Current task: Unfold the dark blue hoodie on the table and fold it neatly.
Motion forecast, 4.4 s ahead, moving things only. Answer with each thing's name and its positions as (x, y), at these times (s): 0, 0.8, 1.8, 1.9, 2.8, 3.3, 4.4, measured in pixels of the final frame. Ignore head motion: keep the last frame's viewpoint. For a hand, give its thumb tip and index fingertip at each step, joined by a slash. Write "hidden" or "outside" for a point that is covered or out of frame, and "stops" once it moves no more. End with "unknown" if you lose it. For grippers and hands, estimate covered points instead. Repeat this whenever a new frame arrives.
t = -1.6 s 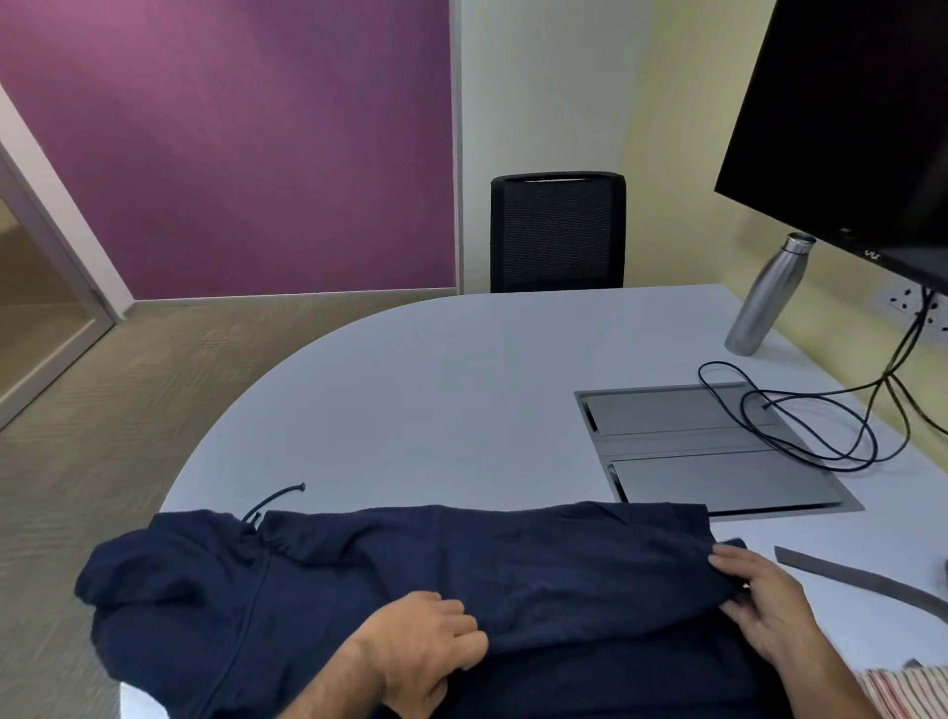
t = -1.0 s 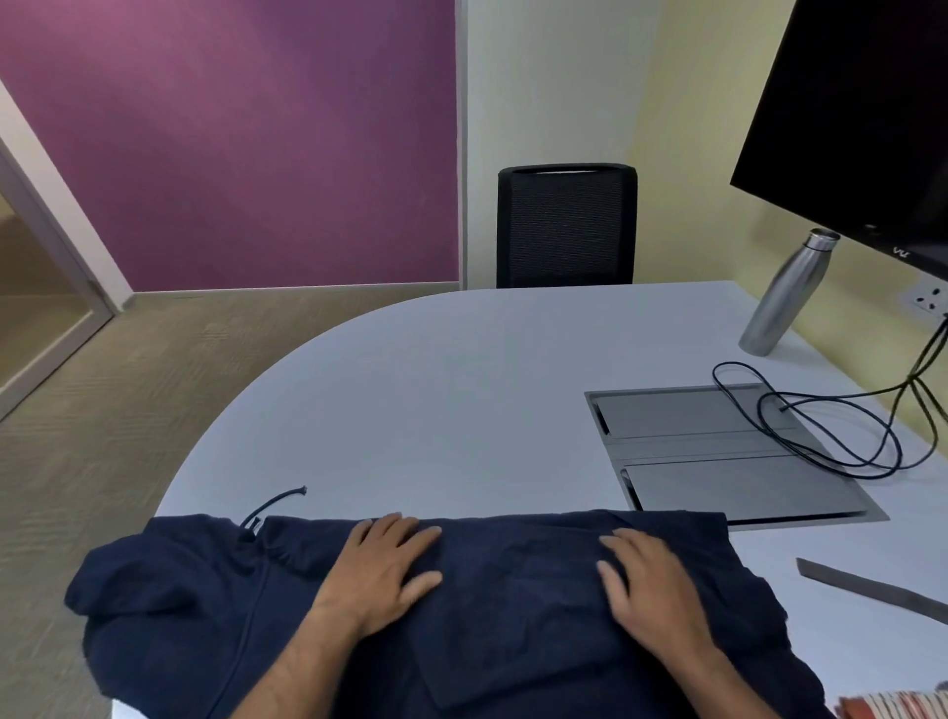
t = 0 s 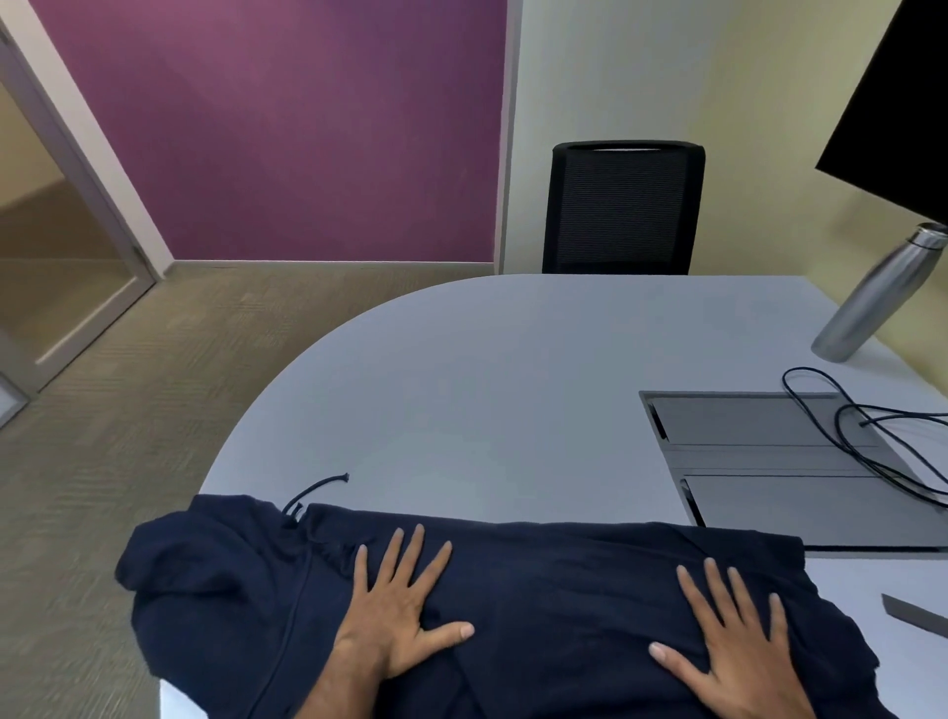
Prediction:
dark blue hoodie: (496, 623) (304, 612) (261, 601) (255, 606) (438, 613) (525, 645) (548, 657)
left hand: (471, 635)/(447, 570) (91, 609)/(77, 604) (107, 603)/(109, 610) (85, 601)/(85, 617) (446, 642)/(446, 652) (507, 626)/(474, 546) (532, 634)/(504, 577)
right hand: (650, 652)/(678, 593) (279, 490)/(270, 486) (206, 498)/(206, 505) (224, 476)/(219, 484) (413, 481)/(423, 477) (496, 569)/(482, 544) (758, 607)/(795, 569)

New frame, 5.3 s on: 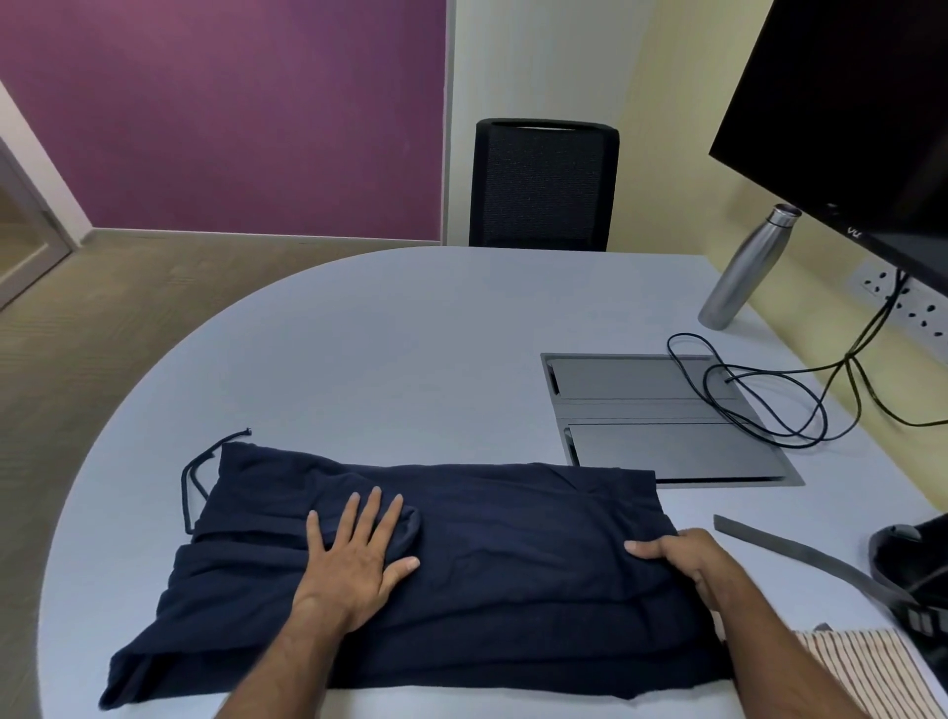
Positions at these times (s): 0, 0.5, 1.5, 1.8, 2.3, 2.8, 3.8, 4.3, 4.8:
dark blue hoodie: (437, 581) (422, 575) (357, 555) (285, 551) (292, 557) (299, 552) (440, 367) (420, 485) (423, 496)
left hand: (413, 556)/(393, 493) (508, 534)/(477, 482) (336, 458)/(347, 428) (206, 474)/(229, 441) (197, 530)/(178, 485) (254, 545)/(240, 516) (325, 321)/(372, 355) (377, 482)/(350, 442) (425, 555)/(396, 465)
right hand: (622, 557)/(649, 552) (589, 515)/(605, 475) (441, 468)/(455, 436) (362, 515)/(396, 461) (327, 540)/(388, 469) (349, 548)/(363, 535) (425, 418)/(403, 380) (375, 545)/(406, 521) (419, 509)/(455, 462)

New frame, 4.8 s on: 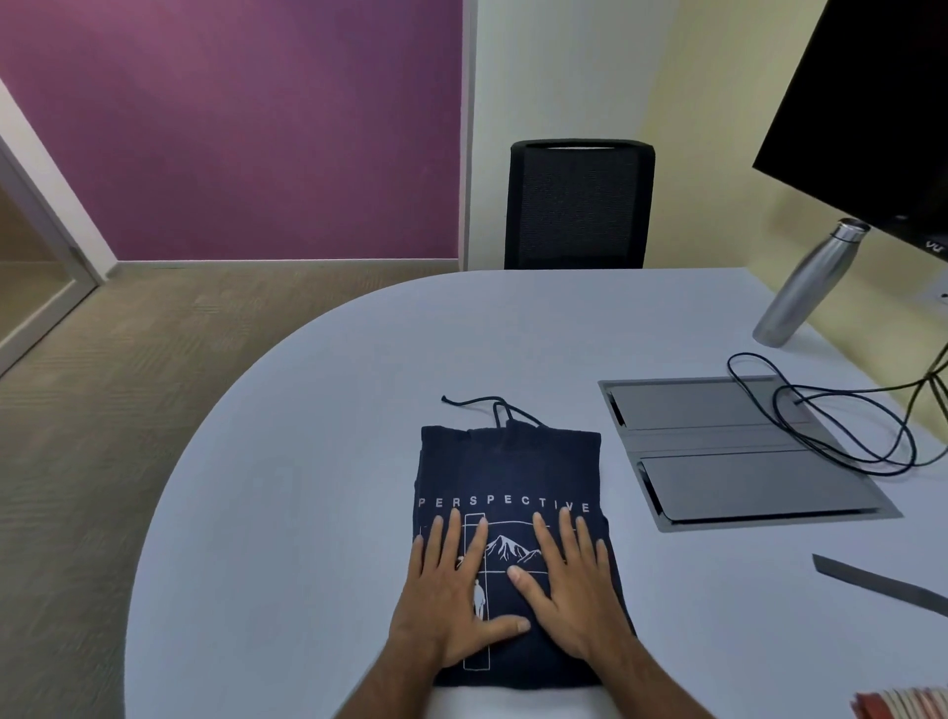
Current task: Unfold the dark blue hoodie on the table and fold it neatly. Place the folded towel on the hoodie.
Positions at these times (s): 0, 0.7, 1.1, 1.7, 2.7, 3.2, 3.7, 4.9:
red and cream striped towel: (904, 706) (904, 706) (904, 706) outside outside (757, 615) (532, 522) (509, 550)
left hand: (528, 621)/(481, 517) (632, 606)/(584, 510) (853, 718)/(782, 630) outside (877, 712)/(859, 647) (690, 616)/(672, 508) (463, 536)/(467, 451) (568, 546)/(524, 448)
right hand: (517, 569)/(540, 511) (647, 588)/(663, 528) (932, 709)/outside outside outside (790, 613)/(761, 539) (595, 547)/(586, 472) (598, 537)/(639, 477)

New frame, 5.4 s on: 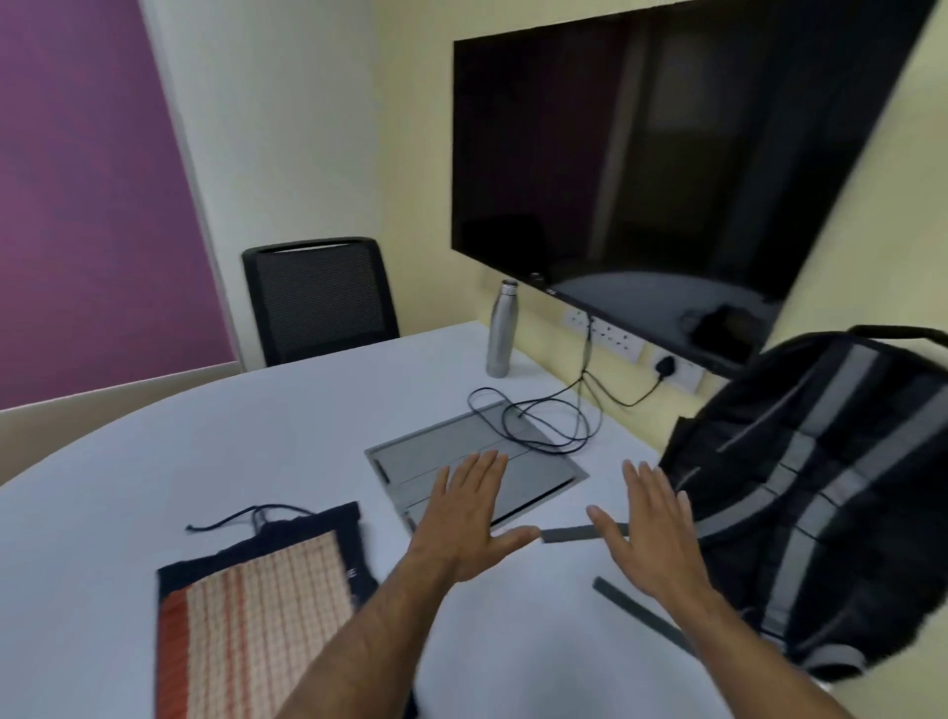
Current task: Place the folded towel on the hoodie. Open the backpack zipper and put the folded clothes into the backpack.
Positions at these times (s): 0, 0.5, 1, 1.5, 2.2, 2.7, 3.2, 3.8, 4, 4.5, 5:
blue and black backpack: (815, 497) (862, 488) (870, 472) (847, 497) (773, 556) (671, 573) (641, 586) (643, 559) (640, 545) (642, 538) (647, 556)
left hand: (550, 519)/(516, 445) (815, 417)/(793, 367) (822, 403)/(794, 328) (798, 437)/(781, 384) (660, 548)/(647, 513) (571, 635)/(570, 608) (568, 703)/(547, 659) (714, 592)/(728, 580) (715, 588)/(736, 590) (718, 579)/(731, 577) (735, 569)/(733, 563)
right hand: (612, 503)/(647, 459) (929, 428)/outside (929, 452)/outside (915, 493)/outside (844, 632)/(870, 629) (772, 702)/(773, 666) outside/(733, 700) (759, 577)/(753, 551) (746, 566)/(739, 544) (759, 561)/(746, 559) (771, 619)/(759, 616)

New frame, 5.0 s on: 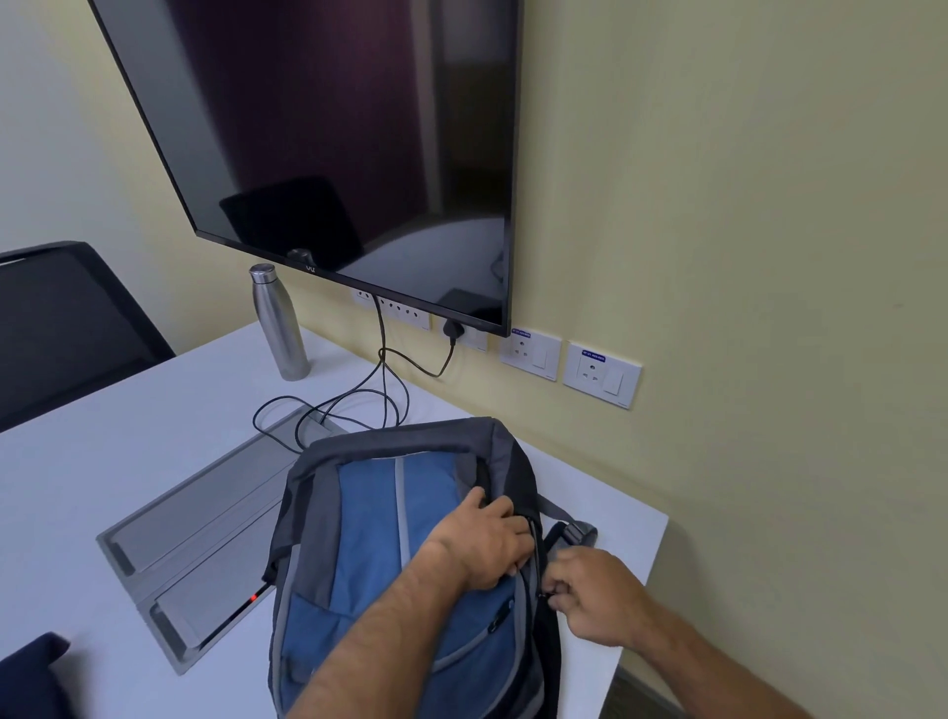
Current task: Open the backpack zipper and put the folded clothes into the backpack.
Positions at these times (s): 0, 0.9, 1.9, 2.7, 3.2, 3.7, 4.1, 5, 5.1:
blue and black backpack: (415, 578) (423, 587) (432, 587) (439, 585) (446, 582) (450, 581) (456, 575) (468, 578) (470, 577)
left hand: (514, 552)/(517, 542) outside/(457, 669) outside/(426, 709) outside outside outside outside (238, 645)/(234, 643) (245, 622)/(242, 620)
right hand: (554, 594)/(546, 592) outside outside outside outside outside outside outside outside

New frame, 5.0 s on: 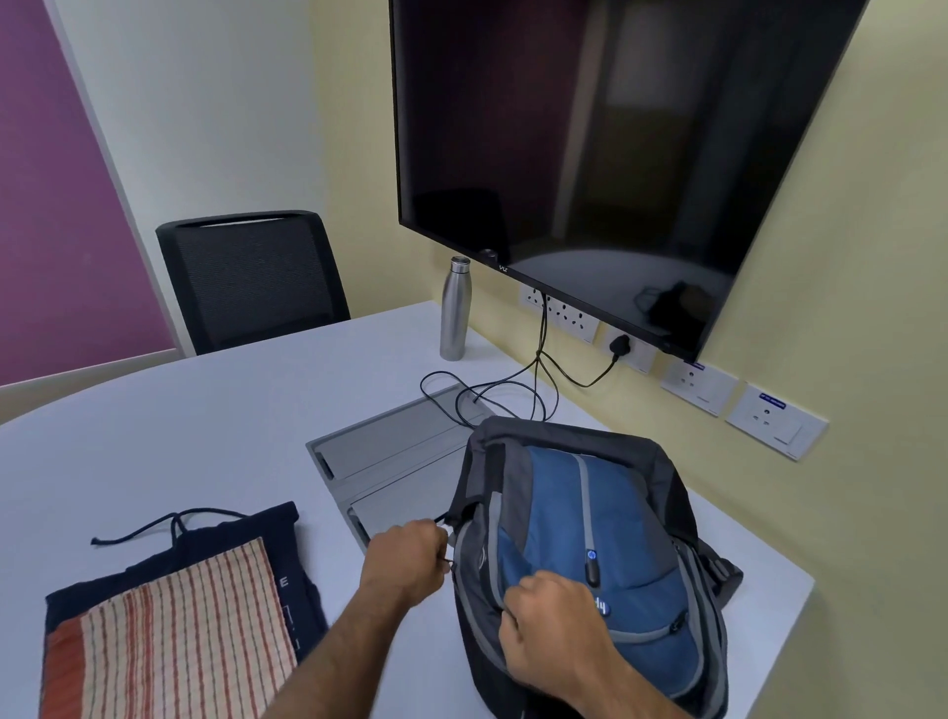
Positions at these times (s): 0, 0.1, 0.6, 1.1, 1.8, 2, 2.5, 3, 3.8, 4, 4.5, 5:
dark blue hoodie: (181, 630) (181, 630) (181, 630) (181, 630) (192, 640) (186, 633) (146, 645) (141, 645) (146, 639) (150, 640) (146, 631) (264, 587)
red and cream striped towel: (170, 637) (170, 637) (170, 637) (170, 637) (173, 655) (162, 650) (143, 618) (135, 609) (141, 608) (145, 610) (134, 593) (251, 532)
blue and black backpack: (590, 575) (590, 575) (587, 580) (590, 555) (508, 493) stops
left hand: (446, 553)/(441, 550) (450, 537)/(445, 535) (461, 513)/(453, 505) (380, 538)/(362, 534) (273, 622)/(207, 641) (256, 635)/(171, 601) (154, 643)/(198, 561) (146, 634)/(154, 570) (138, 665)/(122, 584) (137, 668)/(123, 585) (88, 632)/(84, 585) (137, 560)/(107, 511)
right hand: (516, 641)/(533, 632) (517, 637)/(537, 632) (529, 637)/(544, 635) (454, 606)/(481, 596) (213, 585)/(218, 513) (218, 588)/(235, 545) (191, 669)/(230, 667) outside/(173, 677) (147, 682)/(115, 665) (156, 668)/(137, 650) (166, 642)/(149, 639) (307, 551)/(261, 539)

